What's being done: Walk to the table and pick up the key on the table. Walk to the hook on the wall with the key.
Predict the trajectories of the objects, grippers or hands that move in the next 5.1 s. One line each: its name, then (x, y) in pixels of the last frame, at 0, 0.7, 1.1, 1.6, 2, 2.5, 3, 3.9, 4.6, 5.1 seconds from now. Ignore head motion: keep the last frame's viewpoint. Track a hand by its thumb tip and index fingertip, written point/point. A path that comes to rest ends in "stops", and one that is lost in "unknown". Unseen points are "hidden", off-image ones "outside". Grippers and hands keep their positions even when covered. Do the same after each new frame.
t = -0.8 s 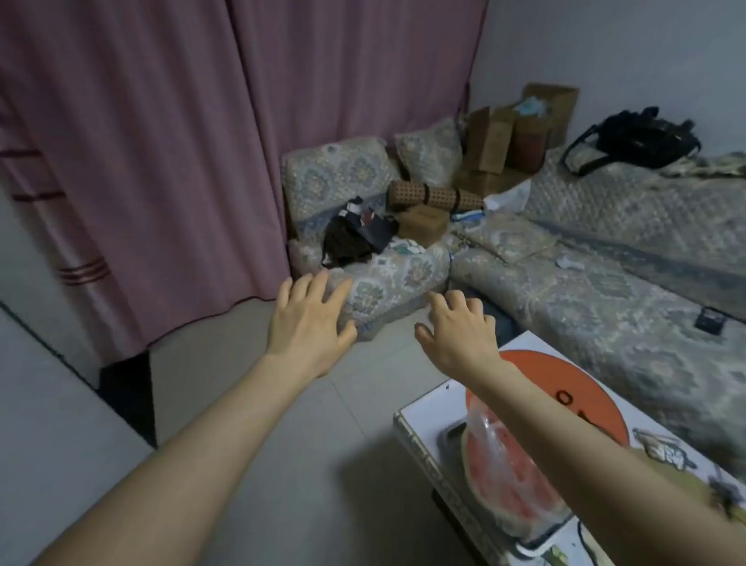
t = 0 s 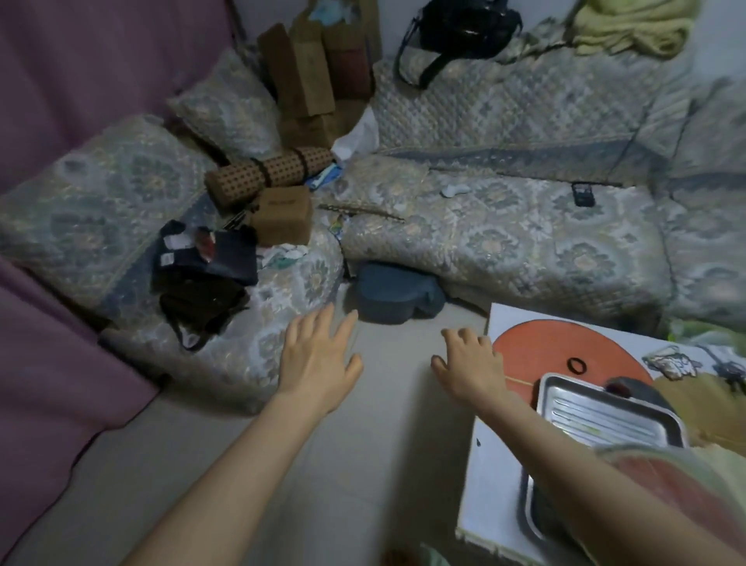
bunch of keys with yellow tag: (730, 372) (730, 372) (730, 372) (730, 372) (730, 372) (730, 372) (735, 377) (726, 333) outside (639, 186)
cartoon keychain with cream cord loop: (671, 363) (671, 363) (671, 363) (671, 363) (671, 363) (671, 363) (671, 363) (690, 350) (722, 287) (580, 220)
left hand: (359, 348)/(353, 303) (452, 220)/(470, 205) (551, 206)/(576, 200) (669, 228)/(699, 239) (706, 270)/(732, 288) (730, 340)/(743, 364) (738, 369)/(737, 383) (745, 342)/(738, 338) outside (675, 184)/(649, 188)
right hand: (434, 355)/(445, 337) (491, 262)/(515, 264) (579, 258)/(599, 269) (655, 277)/(679, 296) (670, 305)/(679, 320) (651, 342)/(665, 354) (650, 345)/(658, 351) (682, 344)/(685, 341) outside (603, 211)/(614, 192)

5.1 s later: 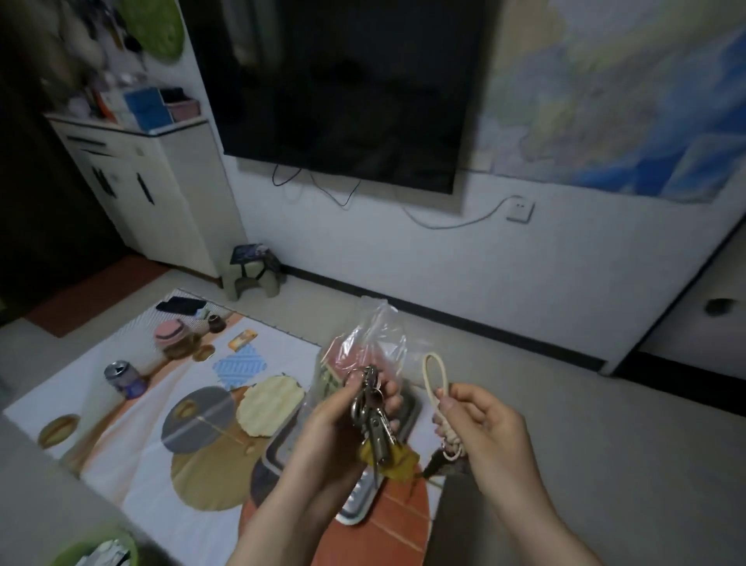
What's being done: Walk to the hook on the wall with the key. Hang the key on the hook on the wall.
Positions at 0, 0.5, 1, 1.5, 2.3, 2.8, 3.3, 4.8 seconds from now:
bunch of keys with yellow tag: (377, 425) (604, 288) (595, 172) (494, 135) (302, 104) (194, 94) (108, 67) (86, 0)
cartoon keychain with cream cord loop: (445, 426) (635, 320) (622, 192) (508, 144) (313, 116) (204, 105) (131, 81) (108, 8)
left hand: (370, 377)/(400, 379) (622, 269)/(616, 262) (601, 159)/(599, 137) (492, 122)/(498, 118) (300, 94)/(307, 96) (191, 79)/(190, 85) (110, 61)/(109, 60) outside
right hand: (436, 397)/(426, 403) (647, 271)/(645, 268) (631, 152)/(629, 147) (511, 115)/(510, 115) (306, 91)/(305, 88) (196, 83)/(194, 81) (117, 58)/(114, 56) outside

